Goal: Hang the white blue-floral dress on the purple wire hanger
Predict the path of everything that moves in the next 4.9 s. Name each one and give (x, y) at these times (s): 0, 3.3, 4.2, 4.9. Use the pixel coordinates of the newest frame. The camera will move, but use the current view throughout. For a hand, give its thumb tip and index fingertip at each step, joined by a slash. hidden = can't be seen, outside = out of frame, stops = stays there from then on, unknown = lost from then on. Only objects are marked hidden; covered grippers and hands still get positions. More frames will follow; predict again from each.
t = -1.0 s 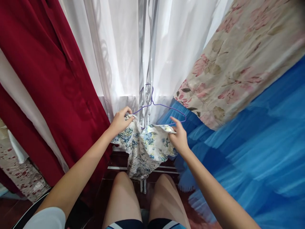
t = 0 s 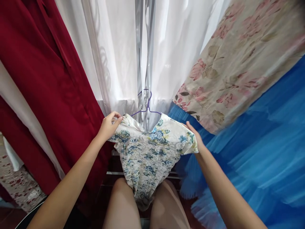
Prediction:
white blue-floral dress: (149, 156) (150, 153) (136, 152) (137, 148)
purple wire hanger: (148, 113) (140, 114) stops
left hand: (124, 118)/(123, 117) (138, 179)/(137, 173) (146, 185)/(147, 191) (142, 175)/(142, 177)
right hand: (185, 123)/(174, 126) (139, 178)/(144, 189) (148, 153)/(147, 160) (145, 121)/(144, 126)

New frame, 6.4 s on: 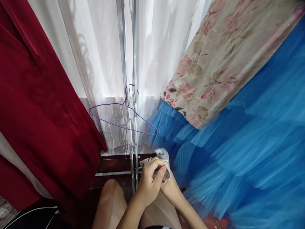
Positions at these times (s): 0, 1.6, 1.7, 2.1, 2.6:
white blue-floral dress: (161, 160) (127, 162) (127, 158) (130, 148) (129, 153)
left hand: (166, 170)/(171, 173) (95, 160)/(100, 160) (93, 158)/(99, 156) (98, 114)/(102, 112) (104, 115)/(104, 117)
right hand: (154, 177)/(154, 167) (144, 120)/(141, 116) (145, 120)/(142, 115) (144, 120)/(142, 121) (170, 125)/(162, 127)

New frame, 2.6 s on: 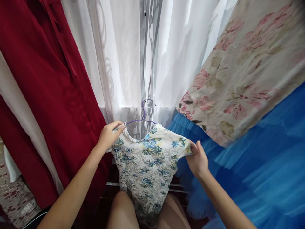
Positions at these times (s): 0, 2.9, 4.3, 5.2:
white blue-floral dress: (147, 165) (147, 177) (157, 158) (147, 161)
purple wire hanger: (143, 122) (152, 124) (155, 126) (155, 126)
right hand: (189, 139)/(179, 140) (186, 156)/(184, 136) (161, 195)/(164, 209) (158, 140)/(156, 145)

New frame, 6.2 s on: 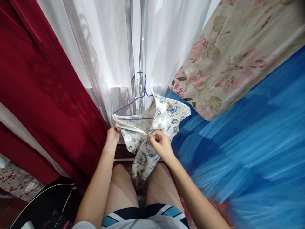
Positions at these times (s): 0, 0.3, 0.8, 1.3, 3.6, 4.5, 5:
white blue-floral dress: (150, 132) (159, 135) (163, 156) (150, 168) (142, 141) hidden hidden
left hand: (119, 121)/(118, 124) (145, 135)/(143, 138) (167, 140)/(168, 140) (132, 162)/(127, 165) (93, 115)/(104, 111) unknown
right hand: (149, 135)/(152, 141) (164, 144)/(166, 149) (168, 142)/(156, 150) (163, 162)/(161, 160) (186, 113)/(169, 116) outside/(182, 181) (181, 186)/(163, 180)

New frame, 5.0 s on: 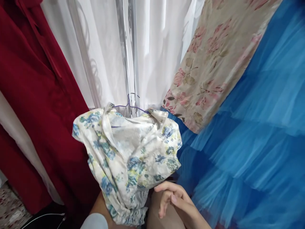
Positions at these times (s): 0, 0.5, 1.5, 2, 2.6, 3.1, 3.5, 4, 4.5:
white blue-floral dress: hidden (130, 160) (132, 154) (129, 153) (129, 154) (128, 147) (139, 156) (158, 191) (158, 199)
right hand: (169, 194)/(155, 190) (146, 183)/(148, 187) (138, 179)/(138, 182) (135, 137)/(137, 142) (132, 133)/(132, 136) (135, 143)/(138, 148) (143, 157)/(144, 162) (149, 197)/(148, 193) (163, 185)/(169, 191)

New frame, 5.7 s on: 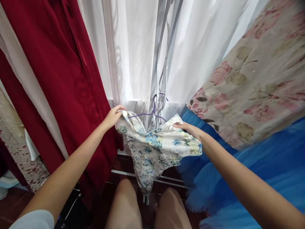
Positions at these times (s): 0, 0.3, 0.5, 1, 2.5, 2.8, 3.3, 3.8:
white blue-floral dress: (152, 148) (153, 153) (154, 157) (160, 159) (153, 166) (151, 169) (152, 159) (154, 161)
purple wire hanger: (153, 116) (153, 116) (153, 117) (148, 111) (168, 110) (161, 119) (165, 119) (165, 119)
left hand: (122, 114)/(126, 112) (129, 115)/(127, 115) (135, 121)/(137, 118) (136, 119)/(140, 114) (129, 144)/(142, 140) (137, 164)/(134, 154) (138, 175)/(136, 167) (144, 182)/(139, 170)
right hand: (171, 127)/(168, 127) (180, 132)/(176, 133) (195, 136)/(193, 143) (197, 122)/(194, 130) (186, 139)/(190, 119) (186, 152)/(185, 123) (157, 178)/(159, 178) (154, 182)/(154, 189)

